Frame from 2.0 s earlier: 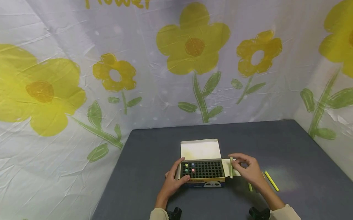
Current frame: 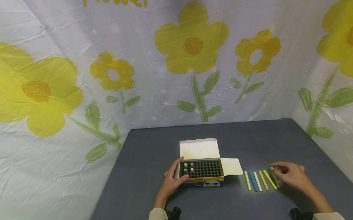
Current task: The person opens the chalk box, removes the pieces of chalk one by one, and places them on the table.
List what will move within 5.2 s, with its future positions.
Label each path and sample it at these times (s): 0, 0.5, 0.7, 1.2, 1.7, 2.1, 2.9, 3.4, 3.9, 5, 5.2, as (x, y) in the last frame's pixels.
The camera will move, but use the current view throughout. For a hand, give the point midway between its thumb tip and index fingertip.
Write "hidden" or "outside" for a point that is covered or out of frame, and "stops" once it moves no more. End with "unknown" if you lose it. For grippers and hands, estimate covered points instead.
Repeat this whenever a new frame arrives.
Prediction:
right hand: (266, 167) (264, 169) (264, 170) (264, 170) (259, 163) (248, 158) (230, 159) (218, 160) (209, 161) (190, 171) (189, 172)

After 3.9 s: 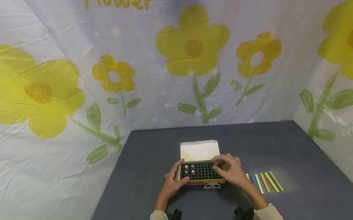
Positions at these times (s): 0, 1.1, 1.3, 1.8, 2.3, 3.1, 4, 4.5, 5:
pink chalk stick: (193, 172) (193, 172) (193, 172) (193, 173) (193, 172) (196, 168) (226, 166) (243, 169) (258, 173)
right hand: (210, 163) (191, 173) (190, 173) (190, 174) (189, 172) (192, 164) (221, 157) (237, 160) (252, 163)

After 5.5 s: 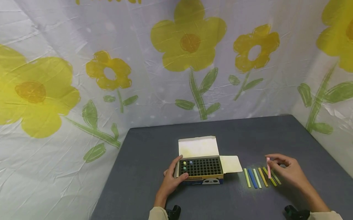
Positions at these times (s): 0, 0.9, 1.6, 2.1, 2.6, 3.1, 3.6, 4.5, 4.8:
pink chalk stick: (269, 168) (280, 174) stops
right hand: (263, 158) (270, 164) (267, 165) (260, 158) (248, 157) (233, 159) (215, 160) (193, 163) (189, 163)

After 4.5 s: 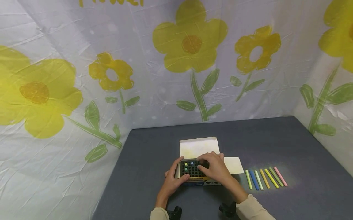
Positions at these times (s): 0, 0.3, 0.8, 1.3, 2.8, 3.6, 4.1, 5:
light blue chalk stick: (192, 164) (192, 164) (192, 164) (192, 164) (195, 159) (219, 161) (234, 162) (255, 168)
right hand: (194, 164) (191, 164) (188, 163) (188, 163) (192, 155) (216, 153) (231, 152) (250, 157)

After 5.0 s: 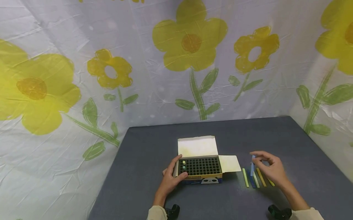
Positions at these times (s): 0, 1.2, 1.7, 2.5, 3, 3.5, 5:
light blue chalk stick: (253, 166) (282, 172) stops
right hand: (248, 156) (271, 163) (272, 164) (271, 163) (256, 156) (235, 157) (185, 164)

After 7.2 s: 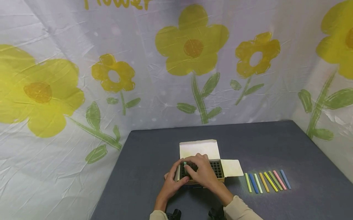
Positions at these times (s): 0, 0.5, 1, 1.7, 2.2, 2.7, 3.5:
teal chalk stick: (185, 167) (193, 165) (207, 165) (228, 167) (245, 169) (261, 175) (286, 179)
right hand: (181, 163) (189, 157) (203, 156) (224, 158) (240, 160) (255, 164) (277, 167)

